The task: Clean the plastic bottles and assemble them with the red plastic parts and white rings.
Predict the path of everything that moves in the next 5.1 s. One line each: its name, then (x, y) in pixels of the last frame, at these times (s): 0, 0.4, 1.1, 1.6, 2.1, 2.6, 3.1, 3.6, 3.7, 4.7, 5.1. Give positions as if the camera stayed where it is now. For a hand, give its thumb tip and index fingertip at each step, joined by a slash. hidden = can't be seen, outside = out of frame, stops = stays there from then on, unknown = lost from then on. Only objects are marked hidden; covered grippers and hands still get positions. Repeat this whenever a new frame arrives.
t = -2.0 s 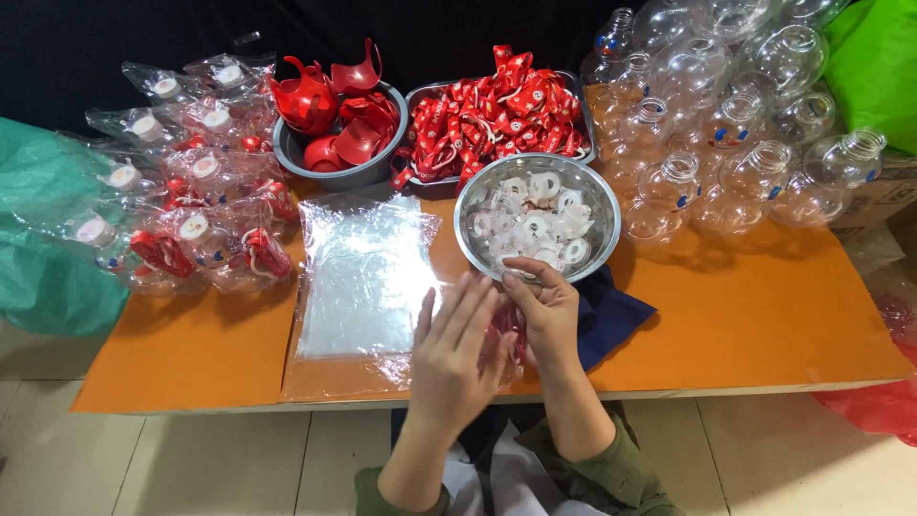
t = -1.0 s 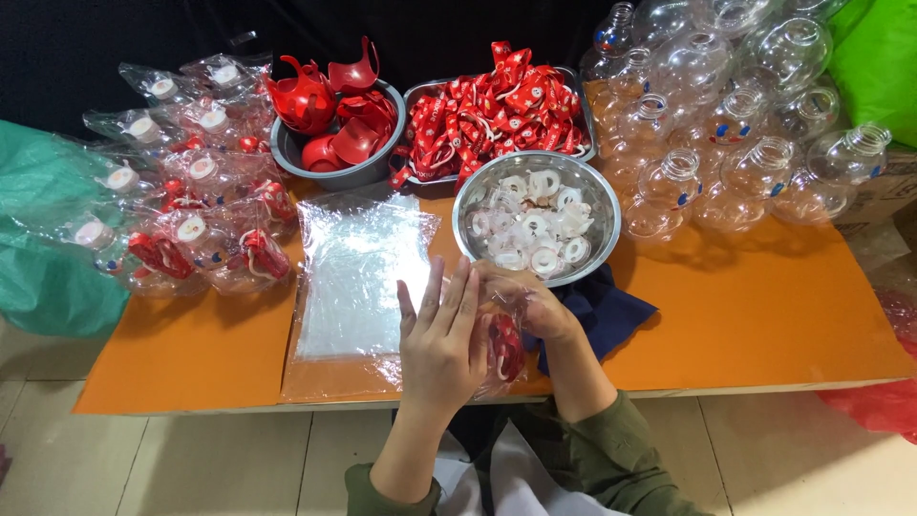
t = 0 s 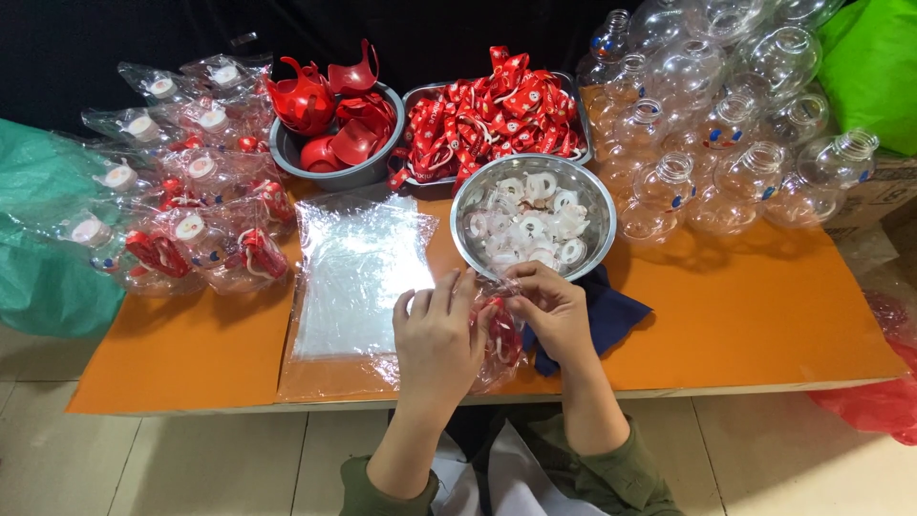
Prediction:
bagged bottle with white cap and red strap: (489, 341) (490, 345) (493, 344) (494, 348) (484, 345) (460, 354) (447, 358) (442, 356) (441, 357) (456, 365) (471, 352)
left hand: (490, 306)/(473, 275) (498, 313)/(480, 301) (498, 315)/(481, 308) (496, 318)/(482, 312) (512, 313)/(464, 256) (391, 324)/(413, 311) (402, 312)/(423, 314) (389, 305)/(411, 325) (401, 304)/(414, 327) (430, 335)/(426, 335) (442, 351)/(423, 299)
right hand: (509, 296)/(507, 292) (528, 286)/(521, 306) (521, 334)/(511, 252) (510, 311)/(521, 303) (512, 306)/(514, 281) (468, 330)/(469, 294) (418, 345)/(420, 301) (418, 345)/(419, 294) (417, 346)/(417, 295) (428, 342)/(421, 308) (524, 314)/(525, 238)

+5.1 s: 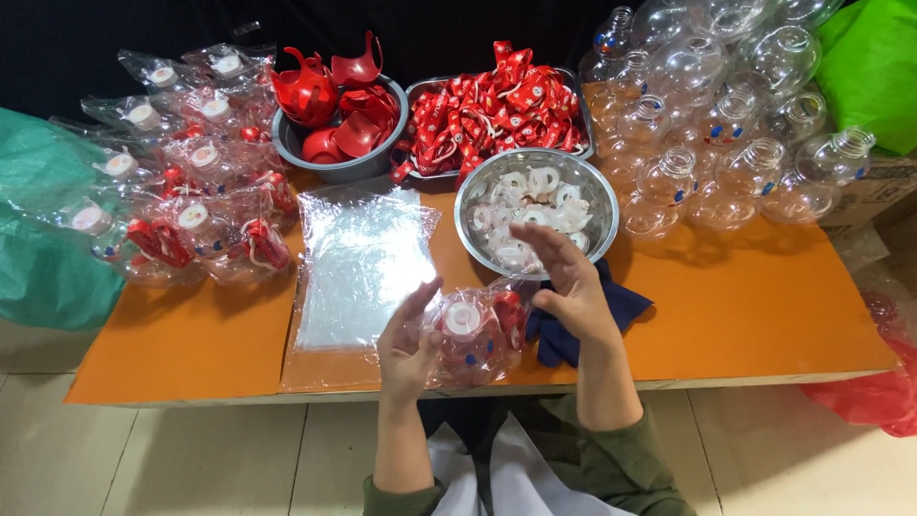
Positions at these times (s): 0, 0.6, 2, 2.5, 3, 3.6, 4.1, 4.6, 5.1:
bagged bottle with white cap and red strap: (473, 338) (472, 333) (466, 341) (471, 340) (472, 341) (467, 341) (434, 333) (201, 375) (75, 355)
left hand: (444, 336)/(426, 286) (430, 321)/(427, 304) (449, 342)/(439, 300) (435, 339)/(420, 299) (419, 324)/(428, 323) (446, 364)/(430, 327) (406, 352)/(401, 322) (217, 398)/(206, 368) (60, 370)/(57, 343)
right hand: (526, 300)/(527, 227) (515, 277)/(521, 276) (478, 309)/(481, 306) (509, 304)/(504, 283) (513, 303)/(514, 294) (515, 340)/(506, 308) (496, 328)/(491, 303) (271, 375)/(265, 352) (156, 363)/(158, 337)

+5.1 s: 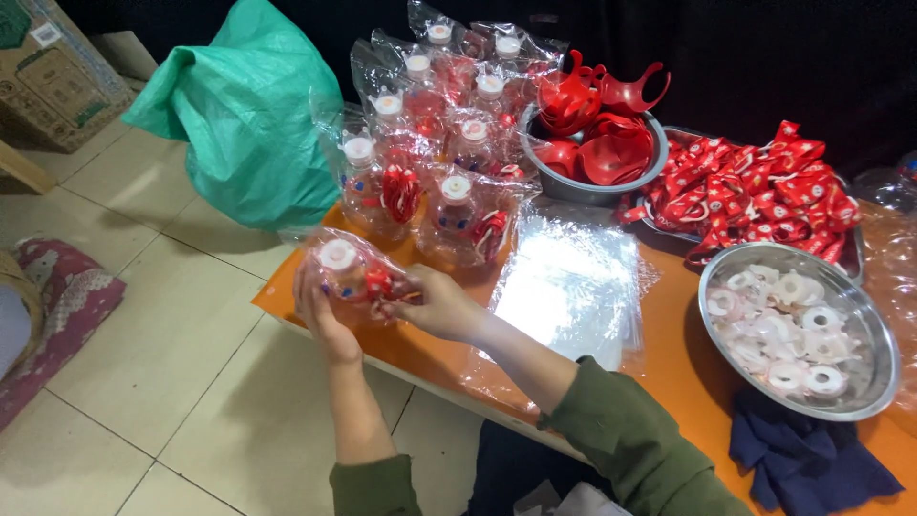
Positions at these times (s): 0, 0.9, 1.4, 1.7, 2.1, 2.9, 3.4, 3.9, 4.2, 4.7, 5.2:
bagged bottle with white cap and red strap: (352, 281) (338, 235) (343, 247) stops
left hand: (316, 284)/(314, 254) (317, 262)/(298, 249) (298, 268)/(290, 265) (403, 328)/(380, 326) (589, 415)/(574, 391) (544, 402)/(541, 390) (565, 324)/(572, 326) (544, 303)/(516, 296) (541, 320)/(520, 306) (498, 330)/(495, 312) (489, 312)/(489, 313)
right hand: (388, 310)/(391, 284) (372, 273)/(377, 231) (424, 321)/(423, 275) (478, 345)/(465, 309) (522, 313)/(512, 299) (623, 387)/(632, 375) (613, 385)/(611, 344) (586, 373)/(588, 333) (586, 375)/(588, 336) (581, 387)/(592, 341) (578, 384)/(585, 342)

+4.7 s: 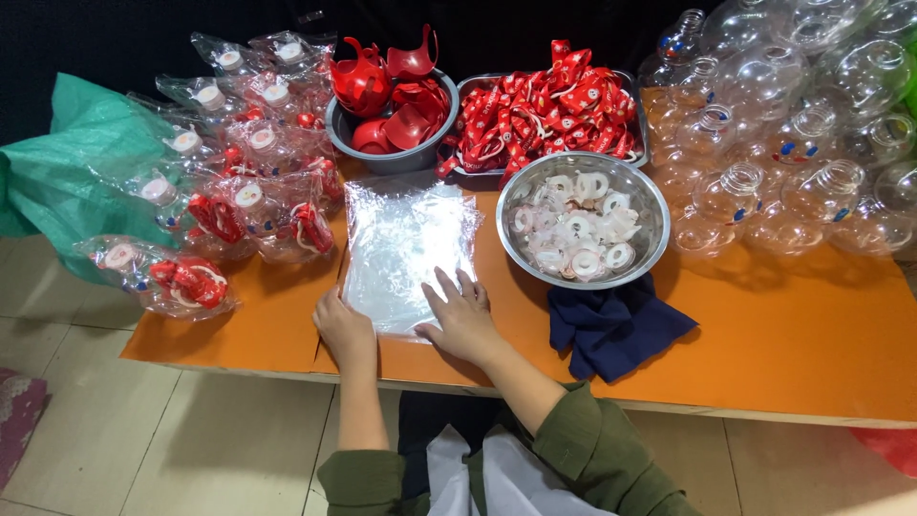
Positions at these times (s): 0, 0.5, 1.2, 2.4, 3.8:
left hand: (345, 305)/(338, 290) (342, 292)/(343, 293) (349, 293)/(346, 294) (371, 284)/(341, 284) (401, 286)/(374, 267)

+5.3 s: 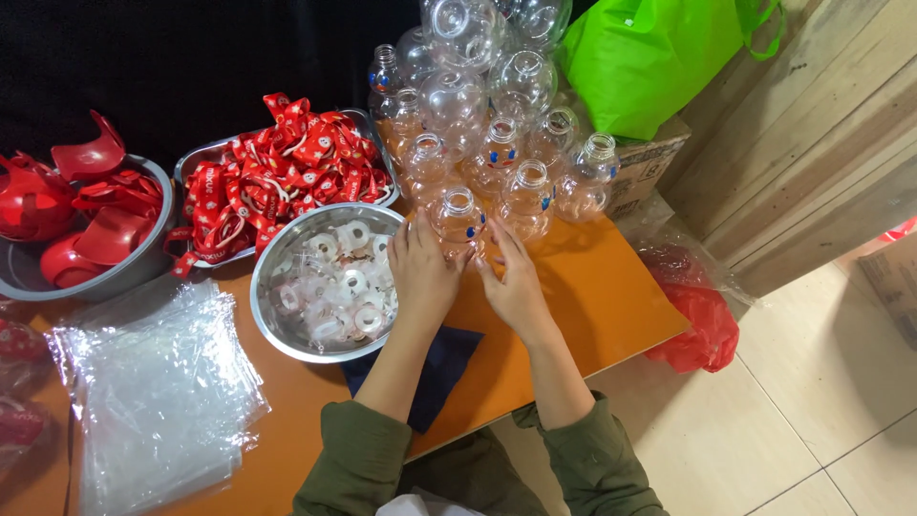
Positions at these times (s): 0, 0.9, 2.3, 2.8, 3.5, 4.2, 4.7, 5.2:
dark blue cloth: (437, 370) (437, 370) (353, 398) (266, 437) (267, 439) (283, 446) (341, 380) (298, 427)
clear plastic bottle with blue eyes: (456, 229) (407, 319) (246, 420) (212, 433) (202, 433) (208, 434) (200, 447) (194, 429)
left hand: (471, 252)/(420, 211) (436, 347)/(361, 306) (208, 448)/(205, 385) (204, 457)/(194, 397) (188, 472)/(181, 405) (163, 466)/(166, 412) (159, 474)/(161, 410) (134, 484)/(153, 419)
right hand: (479, 261)/(489, 220) (455, 351)/(439, 322) (320, 412)/(323, 376) (241, 488)/(247, 452) (241, 486)/(223, 468) (267, 484)/(242, 463) (340, 404)/(326, 401) (271, 477)/(255, 445)

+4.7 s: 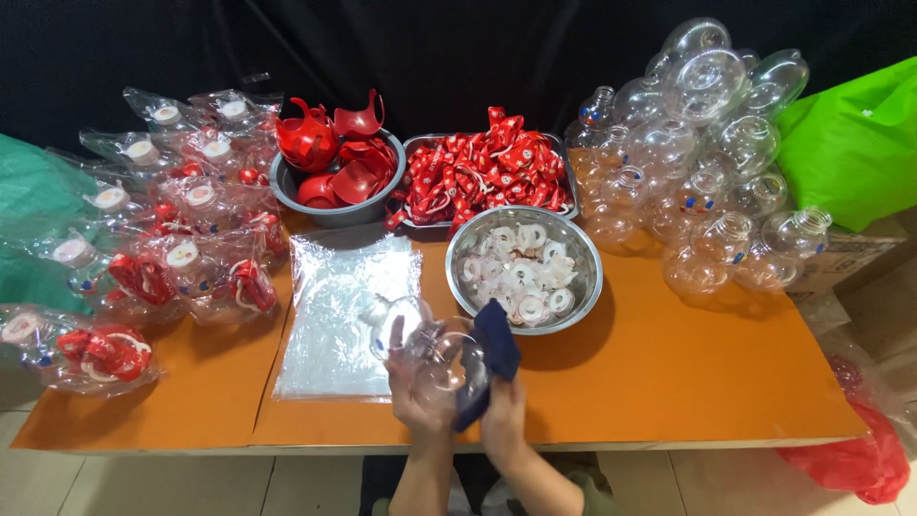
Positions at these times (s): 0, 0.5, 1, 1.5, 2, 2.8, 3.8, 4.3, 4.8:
dark blue cloth: (490, 358) (467, 377) (472, 372) (475, 366) (455, 355) (470, 344) (464, 333) (466, 336) (474, 338)
clear plastic bottle with blue eyes: (427, 354) (405, 344) (405, 344) (409, 346) (417, 345) (434, 354) (436, 364) (440, 390) (450, 388)
left hand: (391, 363)/(403, 317) (360, 365)/(371, 326) (360, 368)/(370, 328) (368, 357)/(380, 319) (397, 347)/(401, 313) (424, 354)/(410, 314) (420, 364)/(412, 320) (407, 384)/(429, 334) (430, 378)/(448, 340)
right hand: (494, 375)/(482, 368) (455, 404)/(443, 375) (462, 394)/(455, 369) (475, 375)/(477, 333) (462, 382)/(450, 338) (465, 365)/(455, 338) (464, 356)/(448, 337) (472, 329)/(453, 336) (480, 336)/(469, 351)

